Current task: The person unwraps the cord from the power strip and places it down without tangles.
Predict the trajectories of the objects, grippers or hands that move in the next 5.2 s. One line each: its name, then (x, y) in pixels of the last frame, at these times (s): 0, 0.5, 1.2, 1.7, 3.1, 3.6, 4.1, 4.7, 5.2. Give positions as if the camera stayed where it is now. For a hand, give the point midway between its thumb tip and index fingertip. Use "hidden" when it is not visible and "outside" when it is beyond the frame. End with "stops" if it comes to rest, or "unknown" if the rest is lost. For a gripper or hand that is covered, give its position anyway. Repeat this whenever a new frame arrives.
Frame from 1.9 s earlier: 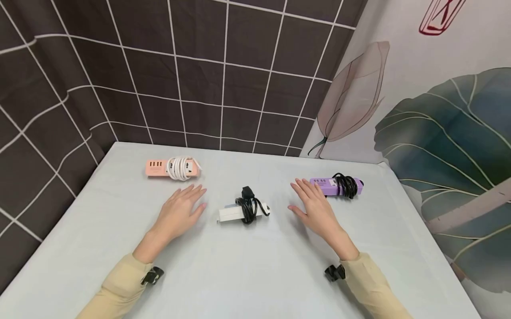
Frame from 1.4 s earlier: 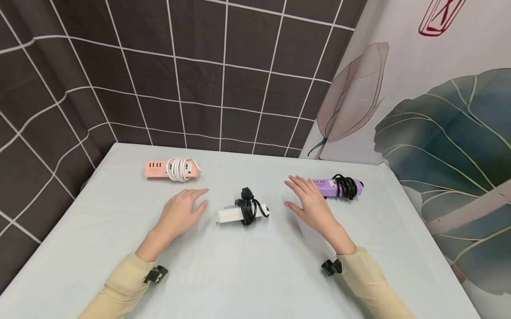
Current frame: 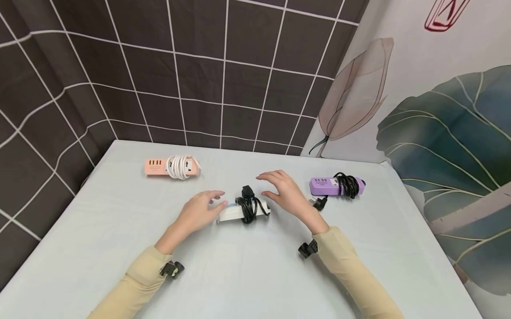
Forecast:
white and blue power strip with black cord: (244, 210) (244, 210) (245, 210) (245, 210) (246, 214) (247, 217) stops
left hand: (228, 198) (233, 202) (235, 203) (236, 204) (239, 212) (241, 214) (242, 218) (240, 220) (239, 223)
right hand: (263, 186) (258, 189) (254, 192) (255, 194) (260, 199) (262, 204) (263, 207) (266, 210) (272, 213)

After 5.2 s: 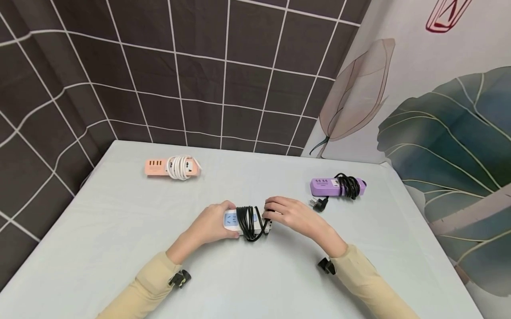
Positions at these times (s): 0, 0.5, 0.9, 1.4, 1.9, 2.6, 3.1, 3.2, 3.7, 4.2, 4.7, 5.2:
white and blue power strip with black cord: (248, 221) (246, 221) (247, 220) (247, 214) (247, 214) (246, 213) (246, 213) (246, 213) (246, 214) (246, 213) (247, 210) (247, 208)
left hand: (240, 224) (238, 224) (240, 224) (241, 215) (239, 216) (236, 218) (237, 218) (237, 218) (237, 218) (238, 218) (240, 215) (239, 213)
right hand: (273, 214) (276, 221) (279, 224) (278, 221) (279, 224) (281, 231) (282, 232) (282, 232) (282, 231) (283, 230) (288, 226) (291, 222)

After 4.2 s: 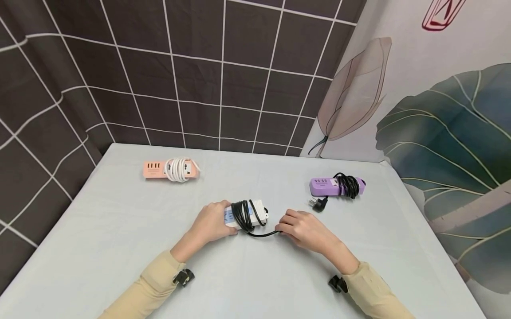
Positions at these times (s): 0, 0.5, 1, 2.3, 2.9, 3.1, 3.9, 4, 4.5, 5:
left hand: (237, 219) (239, 216) (238, 214) (239, 222) (239, 229) stops
right hand: (282, 231) (287, 227) (291, 223) (293, 213) (293, 208) (293, 206) stops

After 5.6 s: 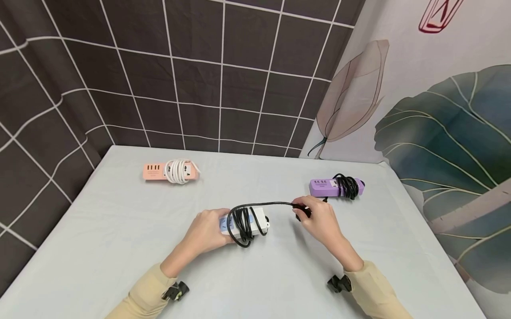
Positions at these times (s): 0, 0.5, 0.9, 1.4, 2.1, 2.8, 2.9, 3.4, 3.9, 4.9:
white and blue power strip with black cord: (244, 222) (242, 221) (241, 220) (240, 218) (237, 215) (234, 211) stops
left hand: (236, 228) (234, 225) (233, 224) (231, 222) (229, 219) (224, 214) stops
right hand: (297, 207) (301, 210) (304, 214) (307, 219) (310, 226) (312, 235) (313, 236) (317, 238) (320, 236) (324, 235)

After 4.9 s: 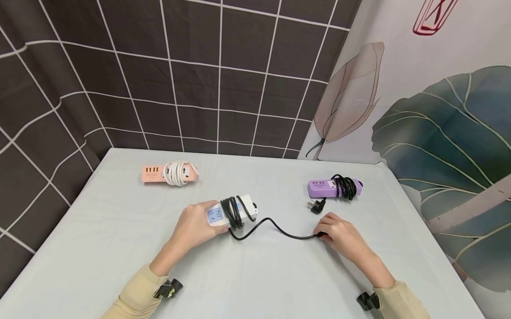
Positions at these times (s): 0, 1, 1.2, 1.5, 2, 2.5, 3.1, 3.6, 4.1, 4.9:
right hand: (323, 236) (316, 236) (311, 232) (302, 224) (278, 221) (259, 234) (258, 236) (265, 231) (270, 223) (274, 215)

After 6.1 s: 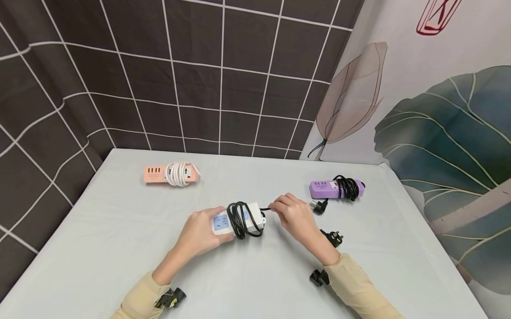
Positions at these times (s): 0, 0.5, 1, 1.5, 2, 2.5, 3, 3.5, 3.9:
right hand: (275, 208) (276, 204) (277, 203) (279, 202) (283, 203) (285, 207) (289, 210) (292, 216) (293, 220)

